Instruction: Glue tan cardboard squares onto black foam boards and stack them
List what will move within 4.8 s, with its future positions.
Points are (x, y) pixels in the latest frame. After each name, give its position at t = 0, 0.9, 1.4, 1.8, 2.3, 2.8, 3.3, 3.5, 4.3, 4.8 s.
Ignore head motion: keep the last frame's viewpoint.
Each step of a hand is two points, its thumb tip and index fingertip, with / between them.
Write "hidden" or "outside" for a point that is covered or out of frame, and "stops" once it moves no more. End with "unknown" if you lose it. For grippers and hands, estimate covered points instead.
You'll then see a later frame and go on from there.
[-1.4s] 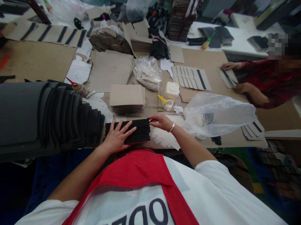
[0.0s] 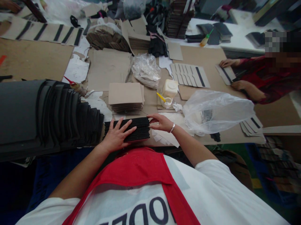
stack of black foam boards with glued cardboard: (134, 129) (133, 133) (134, 135) (133, 136) (134, 136) (135, 136) (133, 139) (132, 137) (112, 139) (105, 131)
right hand: (150, 127)/(146, 117) (150, 130)/(146, 118) (150, 133)/(146, 119) (149, 133)/(146, 119) (149, 132)/(146, 119) (150, 134)/(146, 118) (150, 138)/(146, 119) (150, 137)/(146, 118) (145, 140)/(147, 119) (145, 138)/(145, 118)

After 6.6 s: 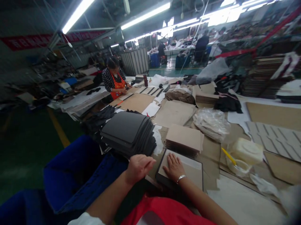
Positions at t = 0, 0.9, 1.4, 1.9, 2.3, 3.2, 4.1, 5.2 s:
black foam sheet: (123, 127) (146, 137) (180, 170) (183, 173) stops
yellow glue brush: (229, 156) (229, 156) (229, 156) (229, 156) (229, 156) (275, 186) (268, 186) (181, 130)
left hand: (154, 162)/(153, 162) (152, 166)/(159, 163) (170, 190)/(177, 180) (174, 189)/(179, 181) (169, 185)/(172, 173) unknown
right hand: (164, 166)/(167, 156) (173, 148)/(161, 149) (198, 180)/(196, 181) (220, 166)/(228, 166) (229, 161)/(233, 159) (265, 180)/(262, 179) (257, 178)/(257, 178) (176, 130)/(177, 132)

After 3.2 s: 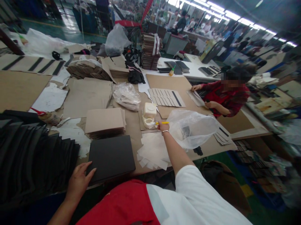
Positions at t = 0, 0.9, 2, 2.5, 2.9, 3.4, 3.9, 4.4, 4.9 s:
tan cardboard square: (104, 120) (104, 120) (104, 120) (104, 120) (104, 120) (104, 120) (104, 120) (105, 118) (91, 106)
yellow glue brush: (161, 123) (157, 126) (87, 113) (108, 103) (125, 114) (91, 110) (112, 104) (133, 111) (123, 118)
right hand: (158, 122)/(157, 122) (155, 124)/(155, 124) (89, 116)/(92, 118) (109, 104)/(109, 106) (124, 115)/(125, 116) (91, 114)/(94, 115) (112, 106)/(112, 108) (132, 109)/(132, 109) (120, 118)/(123, 117)

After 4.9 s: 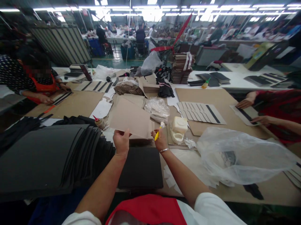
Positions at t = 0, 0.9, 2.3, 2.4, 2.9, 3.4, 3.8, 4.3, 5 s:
tan cardboard square: (132, 119) (140, 164) stops
yellow glue brush: (159, 133) (165, 165) (161, 163) (161, 162) (161, 162) (162, 162) (161, 159) (150, 146) (165, 148)
left hand: (129, 129)/(126, 127) (121, 171)/(121, 175) (123, 170)/(122, 175) (123, 170)/(122, 174) (122, 170)/(121, 174) (122, 170)/(121, 175) (125, 170)/(131, 164) (137, 172)/(138, 161) (137, 172)/(138, 162)
right hand: (153, 131)/(155, 131) (160, 163)/(161, 163) (158, 162)/(159, 161) (157, 162)/(159, 161) (157, 162)/(158, 160) (157, 162)/(158, 161) (156, 162)/(160, 158) (146, 142)/(146, 145) (161, 147)/(161, 149)

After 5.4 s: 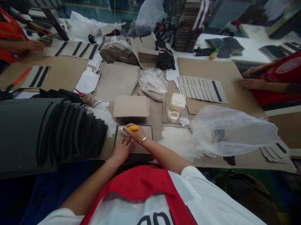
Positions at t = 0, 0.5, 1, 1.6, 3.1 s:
yellow glue brush: (130, 129) (182, 124) (181, 111) stops
white fabric strip: hidden hidden hidden (176, 132) (134, 129)
left hand: (131, 148)/(133, 141) (131, 148)/(133, 142) (131, 148)/(132, 142) (131, 149)/(131, 142) (121, 128)/(120, 132)
right hand: (126, 128)/(126, 129) (180, 121)/(177, 123) (178, 113)/(180, 114) (172, 138)/(171, 137) (147, 129)/(151, 133)

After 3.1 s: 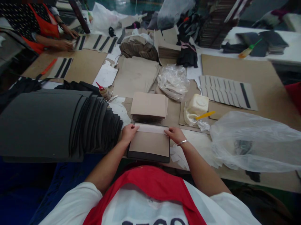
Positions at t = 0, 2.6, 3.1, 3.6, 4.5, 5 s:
stack of black foam boards with glued cardboard: (149, 157) hidden outside outside (194, 206) (192, 199)
black foam sheet: (149, 155) hidden outside outside (202, 206) (204, 200)
tan cardboard square: (150, 141) hidden outside outside (197, 209) (199, 204)
white fabric strip: (151, 129) hidden outside outside (200, 219) (201, 213)

